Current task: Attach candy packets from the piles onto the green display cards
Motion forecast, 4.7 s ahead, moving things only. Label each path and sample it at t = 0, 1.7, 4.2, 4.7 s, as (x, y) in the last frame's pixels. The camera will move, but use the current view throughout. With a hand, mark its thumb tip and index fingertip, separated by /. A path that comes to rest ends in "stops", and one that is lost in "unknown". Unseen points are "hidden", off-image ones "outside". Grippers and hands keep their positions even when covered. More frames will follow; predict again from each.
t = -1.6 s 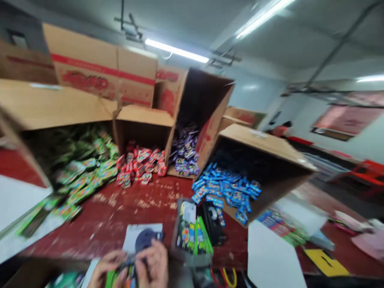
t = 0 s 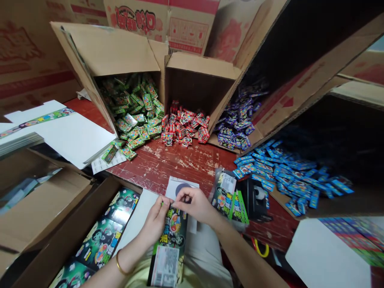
left hand: (168, 200)/(170, 207) (199, 217)/(204, 212) unknown
right hand: (171, 206)/(177, 204) (258, 202)/(252, 197) unknown

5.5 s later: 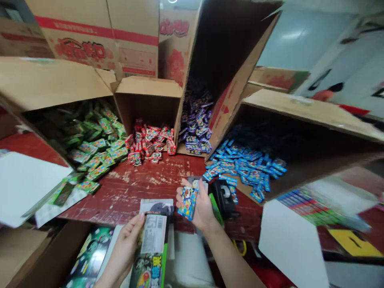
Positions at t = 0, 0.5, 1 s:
blue candy packet: (188, 201) (160, 197) (163, 204)
right hand: (194, 179)/(183, 182) (158, 193)/(161, 179) (158, 200)/(155, 191)

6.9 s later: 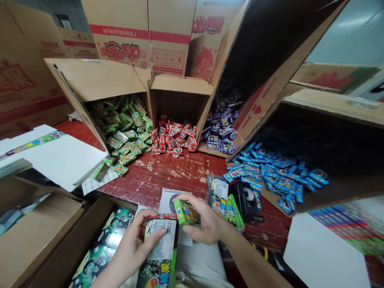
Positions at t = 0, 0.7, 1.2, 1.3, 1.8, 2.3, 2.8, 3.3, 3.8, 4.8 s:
green and black display card pouch: (159, 258) (161, 254) (161, 250) (162, 252) (161, 252) (160, 256) (160, 254) (161, 253) (160, 257) (165, 258)
green candy packet: (187, 213) (194, 196) (185, 190) (175, 188) (167, 200) (166, 213) (164, 210) (165, 211) (164, 213) hidden
left hand: (160, 230)/(155, 217) (167, 220)/(161, 219) (166, 220)/(156, 209) (166, 221)/(156, 210) (165, 221)/(151, 209) (165, 225)/(157, 208) (158, 227)/(145, 213) (160, 228)/(145, 210) (158, 223)/(152, 214) (166, 216)/(166, 217)
right hand: (188, 230)/(176, 204) (196, 191)/(185, 186) (181, 182)/(178, 177) (172, 184)/(173, 170) (171, 199)/(169, 194) (168, 218)/(165, 210) (166, 218)/(180, 207) (168, 218)/(176, 208) (172, 217)/(177, 208) (172, 213)/(174, 216)

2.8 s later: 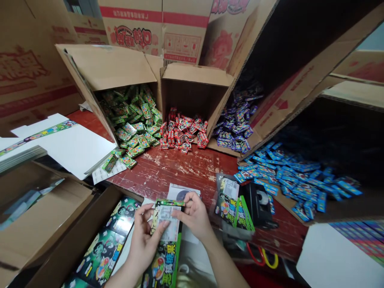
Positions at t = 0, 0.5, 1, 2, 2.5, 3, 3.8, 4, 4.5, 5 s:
green and black display card pouch: (164, 246) (166, 246) (165, 249) (170, 251) (170, 252) (168, 239) (170, 237) (169, 240) (169, 247) (177, 223)
left hand: (164, 220)/(151, 206) (166, 222)/(151, 203) (164, 216)/(158, 207) (172, 210)/(172, 212) (173, 214)/(172, 214) (174, 200)/(172, 202) (176, 201)/(174, 203) (176, 205)/(172, 204) (180, 215)/(169, 207) (157, 236)/(166, 226)
right hand: (172, 214)/(186, 203) (174, 213)/(182, 203) (178, 213)/(183, 203) (178, 209)/(179, 211) (182, 211)/(181, 215) (180, 190)/(181, 186) (179, 181)/(180, 168) (182, 179)/(187, 168) (173, 208)/(178, 188) (194, 188)/(198, 174)

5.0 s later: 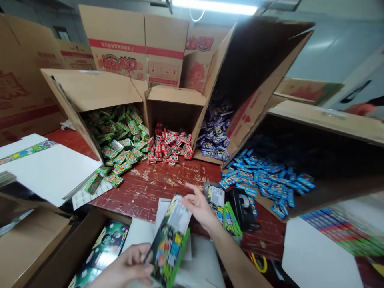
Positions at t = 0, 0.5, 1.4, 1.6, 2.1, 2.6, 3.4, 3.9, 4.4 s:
green and black display card pouch: (169, 242) (159, 246) (168, 275) (170, 280) (172, 279) (174, 280) (163, 244) outside hidden
left hand: (147, 260)/(157, 247) (151, 217)/(138, 204) (169, 237)/(165, 229) (170, 239)/(169, 238) (173, 227)/(175, 234) (184, 250)/(174, 239) (169, 233)/(159, 227) unknown
right hand: (184, 201)/(187, 186) (195, 243)/(202, 222) (185, 236)/(198, 217) (182, 236)/(195, 216) (188, 232)/(193, 221) (189, 232)/(191, 226) (175, 227)/(171, 231) (356, 242)/(362, 231) (307, 234)/(304, 224)

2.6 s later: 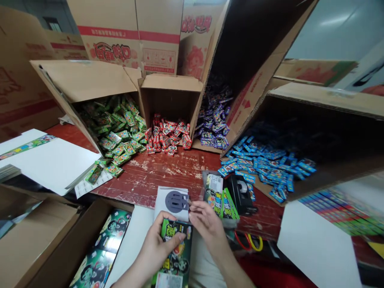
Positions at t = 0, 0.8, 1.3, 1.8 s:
green and black display card pouch: (174, 258) (163, 227) outside hidden
left hand: (183, 232)/(174, 223) (168, 217)/(160, 212) unknown
right hand: (188, 216)/(190, 211) (175, 213)/(172, 217) (355, 222)/(362, 212) (305, 215)/(303, 207)

